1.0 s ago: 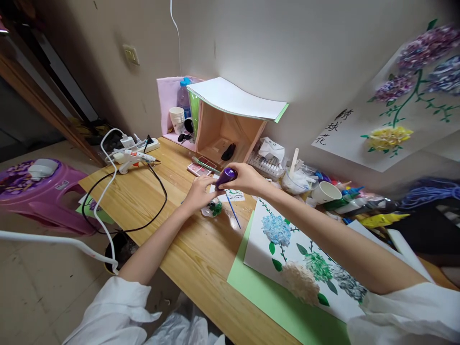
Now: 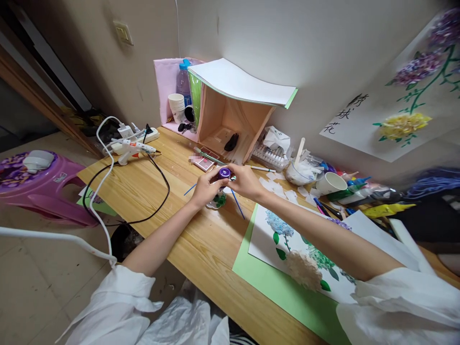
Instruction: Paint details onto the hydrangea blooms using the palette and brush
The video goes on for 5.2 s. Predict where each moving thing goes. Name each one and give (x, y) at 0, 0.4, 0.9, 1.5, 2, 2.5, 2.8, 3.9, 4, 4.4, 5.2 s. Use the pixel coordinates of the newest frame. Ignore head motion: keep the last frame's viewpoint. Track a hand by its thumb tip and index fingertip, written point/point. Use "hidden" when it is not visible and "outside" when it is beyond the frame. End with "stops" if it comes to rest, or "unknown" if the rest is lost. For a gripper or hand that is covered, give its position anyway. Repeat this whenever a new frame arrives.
purple paint bottle: (225, 174) (225, 174) (262, 168) (404, 194) outside (400, 183) (406, 184) (435, 189) (435, 189) hidden hidden
white paint bottle: hidden hidden hidden hidden outside outside outside (392, 194) (387, 194) outside (244, 170)
left hand: (230, 180)/(230, 167) (229, 180)/(230, 167) (197, 160)/(206, 160) (399, 192)/(370, 183) (430, 202)/(411, 192) (382, 187)/(377, 185) (379, 185)/(377, 184) unknown
right hand: (226, 180)/(222, 176) (226, 181)/(220, 175) (260, 165)/(257, 167) (386, 197)/(370, 186) (437, 182)/(449, 171) (382, 182)/(378, 179) unknown

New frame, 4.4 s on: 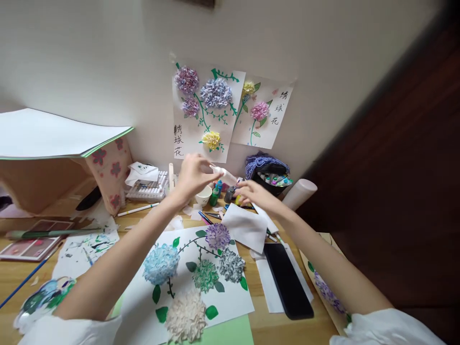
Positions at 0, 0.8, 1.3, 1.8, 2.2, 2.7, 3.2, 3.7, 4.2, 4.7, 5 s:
white paint bottle: (226, 176) outside outside outside (3, 287) (8, 286) (8, 287) (13, 284) (21, 282) (54, 244) (107, 221)
left hand: (223, 173)/(216, 171) (39, 274)/(56, 247) (19, 277)/(39, 254) (42, 279)/(58, 256) (49, 279)/(58, 256) (48, 281)/(58, 259) (47, 280)/(56, 265) (47, 280)/(57, 262) (48, 278)/(58, 263) outside/(13, 248) (107, 243)/(110, 212)
right hand: (235, 190)/(236, 187) (28, 274)/(43, 259) (18, 294)/(25, 278) (22, 294)/(38, 276) (28, 290)/(43, 277) (31, 289)/(53, 278) (24, 290)/(47, 279) (27, 288)/(49, 279) (31, 287)/(53, 278) (51, 243)/(71, 239) (121, 208)/(121, 212)

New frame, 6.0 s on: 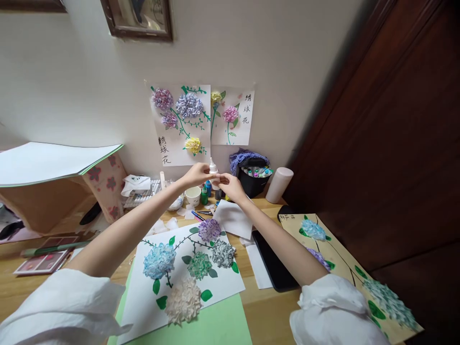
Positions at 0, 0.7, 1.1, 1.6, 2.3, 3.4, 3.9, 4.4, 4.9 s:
white paint bottle: (213, 173) (214, 187) (213, 192) (212, 194) stops
paint-covered palette: hidden hidden hidden hidden hidden hidden (59, 313) (70, 308) (112, 240)
blue paintbrush: (111, 288) (111, 288) (111, 288) (111, 288) (111, 288) (111, 288) (111, 288) (104, 286) (163, 210)
left hand: (222, 178)/(216, 178) (218, 185)/(217, 181) (217, 189)/(216, 182) (216, 190)/(215, 183) (199, 175)/(196, 171) (189, 190)/(185, 193) (70, 315)/(39, 291) (78, 318)/(59, 294) (116, 258)/(104, 213)
right hand: (212, 183)/(214, 179) (237, 175)/(237, 172) (238, 188)/(237, 188) (236, 191)/(235, 192) (233, 193)/(234, 189) (219, 206)/(221, 207) (126, 272)/(125, 274) (100, 302)/(112, 297) (153, 213)/(148, 213)

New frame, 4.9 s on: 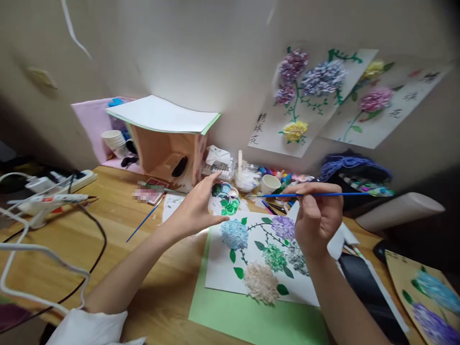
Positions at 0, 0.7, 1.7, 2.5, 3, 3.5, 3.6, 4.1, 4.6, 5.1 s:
paint-covered palette: (224, 199) (254, 205) (254, 207) stops
blue paintbrush: (313, 195) (314, 202) (304, 202) (305, 201) (304, 200) (305, 200) (304, 202) (307, 202) (309, 202) (315, 206)
left hand: (228, 217)/(224, 173) (254, 222)/(260, 178) (256, 224)/(262, 183) (257, 224)/(264, 184) stops
right hand: (306, 194)/(303, 193) (309, 202)/(301, 201) (301, 204)/(294, 203) (303, 203)/(296, 204) (300, 202)/(294, 203) (301, 201)/(295, 202) (299, 202)/(293, 203) (301, 204)/(296, 204) (305, 202)/(299, 203) (306, 208)/(302, 209)

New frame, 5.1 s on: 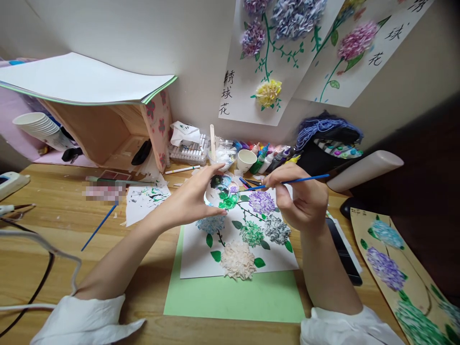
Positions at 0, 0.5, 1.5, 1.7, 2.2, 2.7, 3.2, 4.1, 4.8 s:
blue paintbrush: (283, 183) (278, 180) (278, 178) (273, 180) (273, 178) (274, 178) (273, 179) (279, 176) (278, 177)
right hand: (273, 187)/(268, 190) (271, 183)/(264, 185) (272, 181)/(265, 184) (269, 182)/(262, 185) (267, 181)/(261, 184) (269, 181)/(262, 183) (269, 181)/(263, 185) (272, 178)/(265, 180) (271, 180)/(264, 181)

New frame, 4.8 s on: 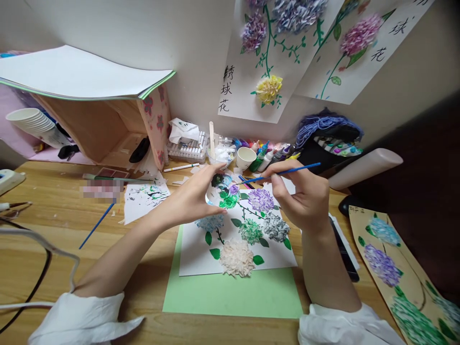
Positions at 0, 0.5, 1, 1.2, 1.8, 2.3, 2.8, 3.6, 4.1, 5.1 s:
paint-covered palette: (223, 192) (223, 192) (224, 192) (224, 192) (225, 189) (225, 185) (226, 186) (227, 186) (226, 186) (237, 198)
blue paintbrush: (277, 174) (276, 175) (277, 175) (278, 173) (301, 171) (332, 178) (289, 202) (288, 200) (286, 202) (305, 201)
left hand: (227, 211)/(232, 164) (227, 211)/(231, 163) (228, 212)/(231, 165) (230, 213)/(233, 165) (230, 208)/(230, 163) (231, 202)/(225, 161) (234, 202)/(228, 162) (233, 202)/(227, 162) (234, 203)/(228, 162) (239, 217)/(240, 170)
right hand: (271, 178)/(263, 179) (270, 179)/(263, 181) (272, 178)/(266, 182) (274, 176)/(267, 180) (294, 173)/(288, 178) (331, 177)/(320, 184) (285, 203)/(279, 206) (284, 202)/(278, 206) (284, 205)/(276, 208) (306, 205)/(294, 205)

